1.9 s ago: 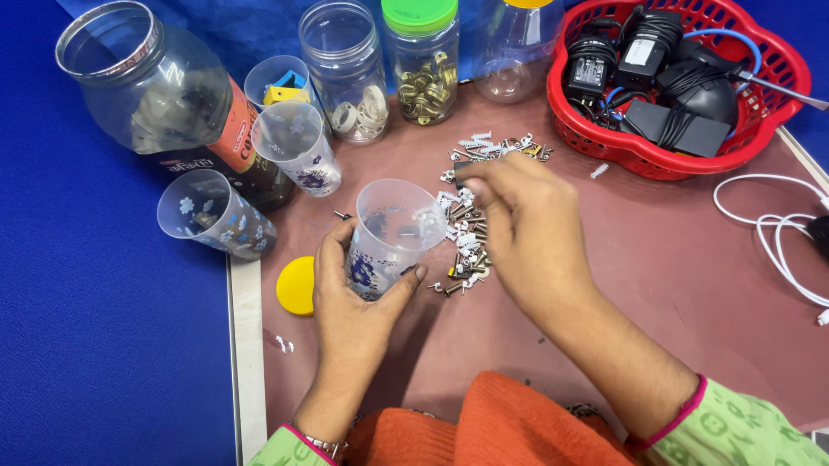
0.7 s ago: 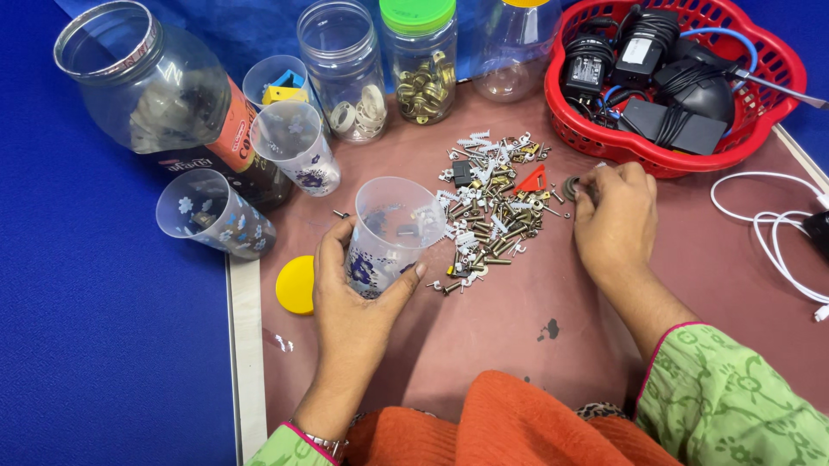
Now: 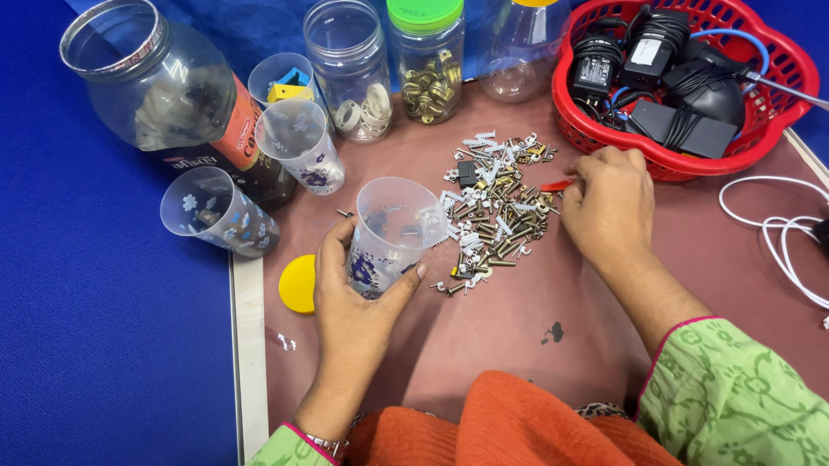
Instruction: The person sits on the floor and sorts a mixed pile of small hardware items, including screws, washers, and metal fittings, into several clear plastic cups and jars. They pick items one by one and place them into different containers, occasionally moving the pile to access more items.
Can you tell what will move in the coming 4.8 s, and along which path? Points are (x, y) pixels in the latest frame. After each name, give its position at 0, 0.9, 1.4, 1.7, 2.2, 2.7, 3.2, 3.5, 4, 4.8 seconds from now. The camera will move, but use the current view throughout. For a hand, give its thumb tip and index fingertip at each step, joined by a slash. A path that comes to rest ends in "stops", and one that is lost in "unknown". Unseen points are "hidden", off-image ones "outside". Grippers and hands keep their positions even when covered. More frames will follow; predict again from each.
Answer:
clear plastic cup with purple flowers: (390, 238) (396, 237) (401, 238) (405, 238) (403, 243) (404, 242) (405, 242) (414, 244) (409, 243) (418, 241)
red triangular plastic piece: (557, 186) (546, 202) stops
white plastic wall plug: hidden (584, 199) (563, 175) (507, 163) hidden hidden hidden hidden hidden hidden
left hand: (421, 269)/(363, 223) (426, 271)/(367, 223) (430, 272)/(373, 223) (433, 274)/(378, 224) (437, 277)/(382, 223) (433, 277)/(375, 226) (432, 276)/(374, 226) (439, 279)/(383, 229) (438, 279)/(378, 226) (443, 276)/(385, 224)
right hand: (579, 186)/(571, 174) (586, 204)/(583, 195) (563, 181)/(572, 169) (501, 175)/(506, 160) (425, 226)/(425, 198) (541, 219)/(543, 183) (558, 209)/(550, 187) (556, 187)/(538, 145) (600, 203)/(580, 174) (567, 188)/(561, 178)

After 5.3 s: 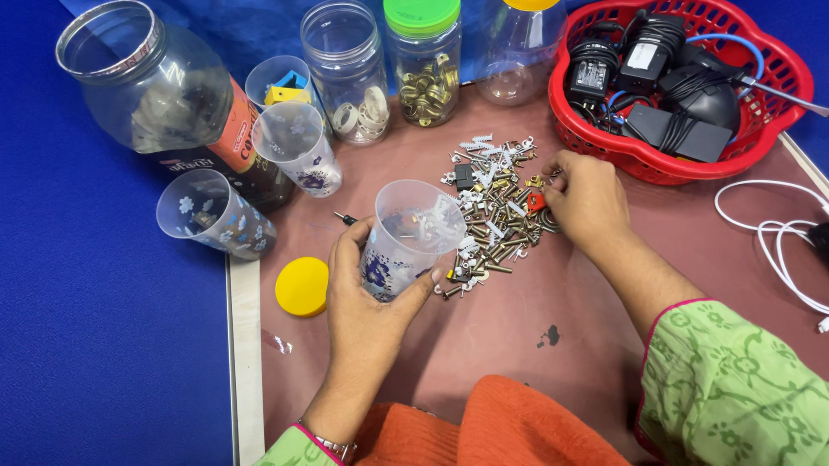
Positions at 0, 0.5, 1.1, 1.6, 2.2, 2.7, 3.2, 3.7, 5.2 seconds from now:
clear plastic cup with purple flowers: (409, 239) (412, 240) (412, 241) (409, 239) (393, 166) (407, 218) (402, 246) (404, 243) (412, 247)
small white cable clip: hidden (566, 175) (548, 176) (533, 171) (527, 167) (492, 160) hidden hidden hidden
left hand: (436, 274)/(378, 225) (437, 276)/(380, 225) (437, 277)/(379, 225) (437, 272)/(378, 224) (435, 198)/(376, 157) (442, 252)/(384, 200) (440, 280)/(392, 226) (434, 279)/(386, 231) (447, 283)/(396, 232)
right hand: (553, 192)/(550, 178) (561, 182)/(558, 165) (556, 170)/(547, 167) (544, 168)/(535, 161) (542, 164)/(536, 160) (500, 161)/(504, 157) (417, 238)/(428, 219) (552, 202)/(556, 196) (542, 184)/(543, 183)

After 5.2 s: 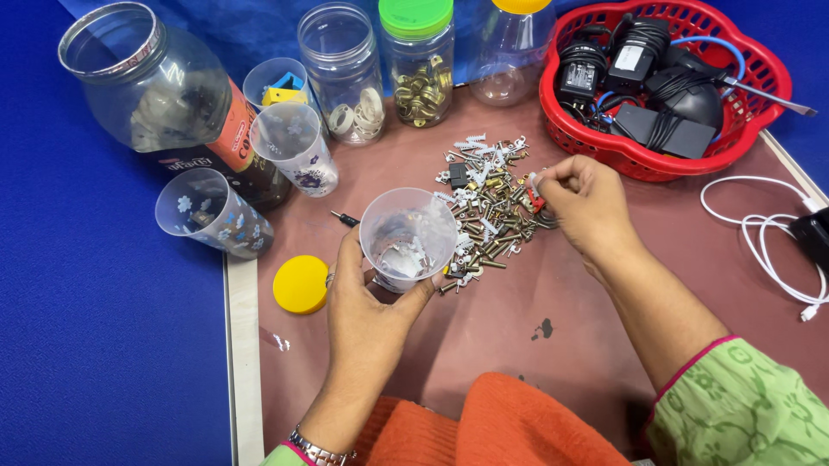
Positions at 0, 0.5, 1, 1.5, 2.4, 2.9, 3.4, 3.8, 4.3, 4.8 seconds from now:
clear plastic cup with purple flowers: (405, 241) (421, 247) (408, 254) (402, 248) (393, 233) (395, 236) (417, 234) (430, 238) (416, 239) (389, 236)
small white plastic piece: hidden hidden hidden hidden hidden hidden (472, 158) (425, 217) hidden hidden
left hand: (440, 276)/(390, 226) (458, 278)/(415, 232) (445, 283)/(391, 241) (437, 282)/(383, 237) (426, 266)/(374, 218) (428, 270)/(372, 221) (446, 269)/(398, 220) (470, 268)/(422, 210) (451, 274)/(398, 222) (423, 272)/(362, 219)
right hand: (536, 178)/(537, 177) (435, 249)/(442, 222) (524, 194)/(514, 181) (517, 230)/(494, 197) (454, 186)/(453, 184) (445, 196)/(446, 186) (474, 172)/(467, 146) (428, 220)/(435, 193) (468, 197)/(459, 178) (505, 189)/(496, 155)

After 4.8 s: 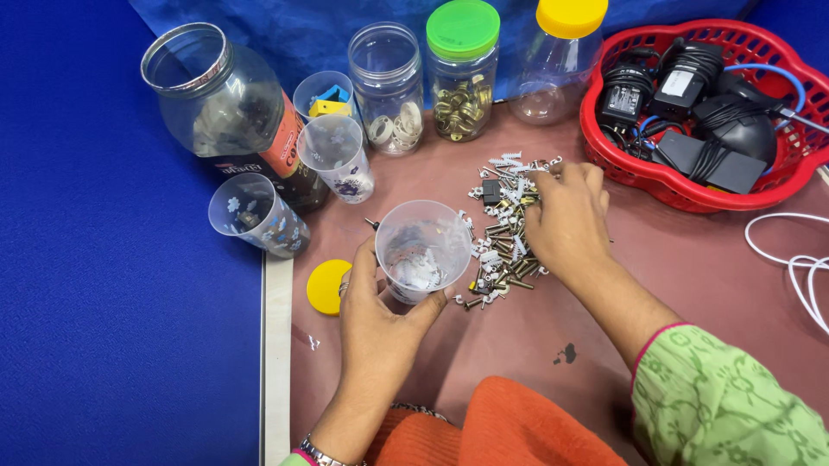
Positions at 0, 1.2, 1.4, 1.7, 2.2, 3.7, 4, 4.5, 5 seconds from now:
clear plastic cup with purple flowers: (420, 252) (434, 235) (438, 234) (449, 242) (472, 249) (458, 242) (447, 240) stops
left hand: (450, 291)/(395, 234) (463, 270)/(417, 216) (463, 270)/(422, 221) (476, 279)/(432, 221) (499, 285)/(458, 225) (482, 283)/(442, 223) (473, 279)/(434, 226) stops
right hand: (539, 211)/(533, 177) (527, 148)/(523, 144) (537, 146)/(538, 141) (536, 170)/(546, 165) (521, 195)/(527, 175) (576, 221)/(574, 208) (551, 181)/(550, 178) (517, 182)/(538, 182) (537, 172)/(544, 172)

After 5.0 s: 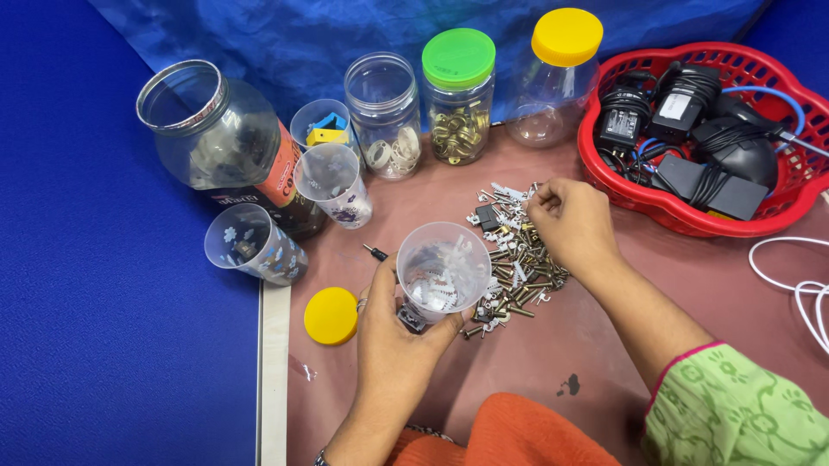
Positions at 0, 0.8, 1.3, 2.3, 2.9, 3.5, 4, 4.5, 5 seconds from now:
clear plastic cup with purple flowers: (439, 274) (454, 281) (449, 284) (443, 278) (439, 276) (449, 277) (455, 285) (452, 288) (449, 292)
small white cable clip: hidden hidden hidden (554, 186) (563, 194) (572, 202) (521, 218) hidden hidden
left hand: (467, 312)/(427, 261) (480, 323)/(438, 267) (484, 321)/(444, 263) (472, 317)/(430, 262) (467, 311)/(426, 260) (475, 317)/(433, 262) (480, 324)/(436, 266) (487, 326)/(448, 266) (481, 333)/(437, 270)
right hand: (529, 203)/(536, 203) (525, 215)/(536, 204) (444, 289)/(448, 262) (573, 211)/(564, 185) (567, 203)/(560, 195) (579, 206)/(576, 194) (527, 224)/(523, 213) (463, 288)/(471, 266) (559, 236)/(553, 220)

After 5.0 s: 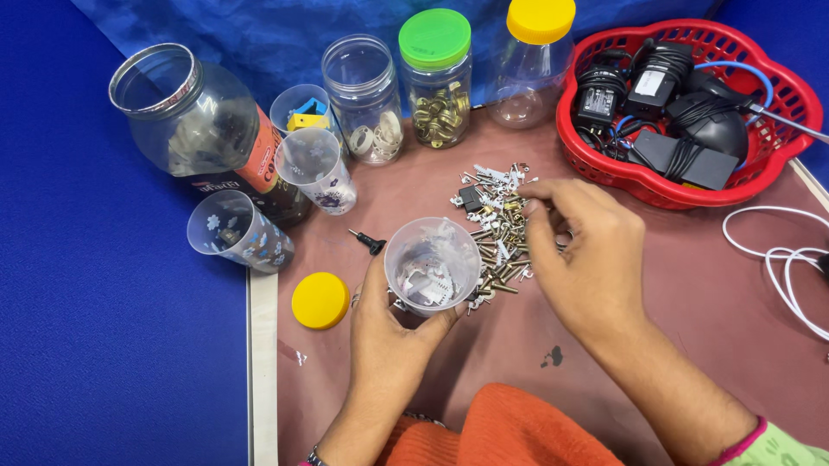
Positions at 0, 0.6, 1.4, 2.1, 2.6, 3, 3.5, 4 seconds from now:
clear plastic cup with purple flowers: (429, 268) (414, 260) (412, 258) (414, 259) (425, 262) (432, 265) (453, 275) (450, 275)
small white cable clip: hidden hidden hidden hidden (483, 175) (441, 227) hidden hidden
left hand: (462, 307)/(416, 247) (447, 294)/(409, 246) (438, 292)/(400, 243) (447, 292)/(405, 243) (457, 300)/(418, 247) (469, 298)/(429, 244) (491, 310)/(441, 256) (489, 314)/(441, 257)
right hand: (535, 206)/(528, 191) (530, 193)/(503, 168) (500, 168)/(497, 169) (500, 173)/(504, 165) (476, 187)/(478, 173) (433, 242)/(437, 217) (508, 230)/(494, 204) (539, 238)/(523, 210)

